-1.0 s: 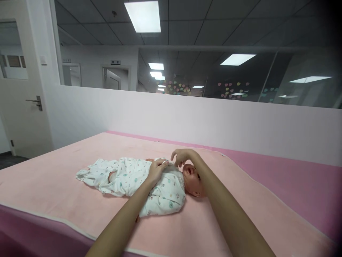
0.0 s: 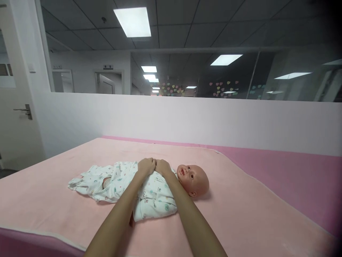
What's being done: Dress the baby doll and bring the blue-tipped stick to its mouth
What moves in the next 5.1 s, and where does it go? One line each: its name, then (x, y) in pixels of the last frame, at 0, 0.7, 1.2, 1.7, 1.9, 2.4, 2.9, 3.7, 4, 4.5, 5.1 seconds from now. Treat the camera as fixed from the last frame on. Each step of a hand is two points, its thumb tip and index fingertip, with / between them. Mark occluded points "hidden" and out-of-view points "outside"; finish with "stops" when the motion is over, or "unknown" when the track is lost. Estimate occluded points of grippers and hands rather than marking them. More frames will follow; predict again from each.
baby doll in white patterned onesie: (144, 187) (141, 188) (139, 190) stops
right hand: (156, 168)/(156, 166) (196, 160)/(193, 163) (197, 169)/(197, 172) (195, 170)/(188, 169) (196, 171)/(190, 160) (195, 170)/(188, 169) (195, 170)/(189, 171) (196, 171)/(189, 168) (196, 170)/(189, 171) stops

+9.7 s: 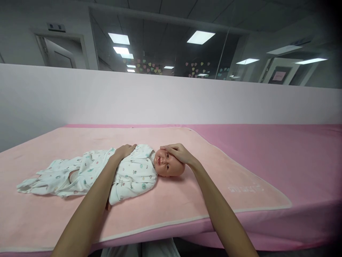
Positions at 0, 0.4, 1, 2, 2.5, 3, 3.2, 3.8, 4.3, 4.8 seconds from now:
left hand: (137, 144)/(134, 150) (137, 145)/(133, 150) (137, 144)/(134, 150) (137, 144)/(134, 149) (134, 146)/(133, 148) (130, 148)/(131, 150) (129, 146)/(132, 147) (146, 156)/(147, 156) (138, 146)/(139, 147) (138, 147)/(140, 147)
right hand: (166, 148)/(161, 144) (166, 147)/(161, 146) (166, 147)/(161, 146) (166, 150)/(161, 148) (173, 145)/(167, 143) (179, 150)/(174, 151) (165, 161)/(161, 166) (156, 174)/(160, 177) (156, 174)/(155, 177) (158, 173)/(157, 176)

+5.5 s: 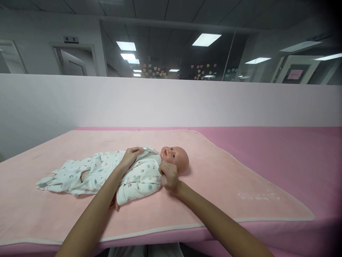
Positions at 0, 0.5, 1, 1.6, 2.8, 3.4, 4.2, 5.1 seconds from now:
blue-tipped stick: hidden hidden hidden hidden (148, 151) (188, 193) (163, 176) (184, 193)
right hand: (164, 173)/(163, 177) (163, 170)/(161, 175) (164, 169)/(160, 174) (162, 165)/(158, 168) (156, 151)/(153, 154) (208, 212)/(200, 205) (185, 181)/(182, 175) (193, 212)/(191, 206)

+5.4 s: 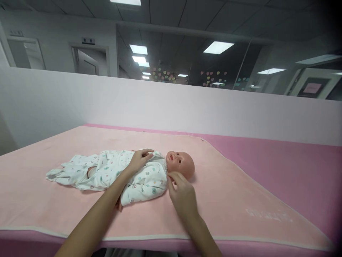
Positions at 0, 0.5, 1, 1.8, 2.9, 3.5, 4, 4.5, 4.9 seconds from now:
left hand: (153, 154)/(155, 153) (156, 158)/(159, 157) (156, 162)/(162, 162) (155, 162)/(159, 163) (158, 163)/(161, 163) stops
right hand: (175, 184)/(172, 184) (160, 167)/(156, 164) (160, 164)/(154, 163) (160, 165)/(155, 159) (160, 163)/(156, 157) (161, 164)/(154, 155) (160, 164)/(156, 156) stops

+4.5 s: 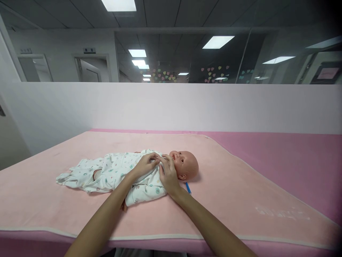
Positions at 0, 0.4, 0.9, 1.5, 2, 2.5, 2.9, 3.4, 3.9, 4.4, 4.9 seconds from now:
left hand: (160, 160)/(163, 160) (161, 162)/(162, 161) (161, 159)/(161, 160) (160, 161)/(162, 159) (160, 161)/(162, 159) (159, 162)/(161, 162) (160, 165)/(161, 162) (161, 166)/(162, 165) (154, 154)/(155, 154) (149, 162)/(150, 156) (148, 161)/(147, 156)
right hand: (162, 165)/(157, 157) (163, 165)/(158, 158) (162, 166)/(158, 158) (163, 166)/(158, 157) (162, 166)/(159, 157) (164, 165)/(160, 158) (166, 163)/(160, 160) (165, 164)/(158, 164) (163, 166)/(156, 163) (153, 166)/(147, 166) (152, 167)/(148, 163)

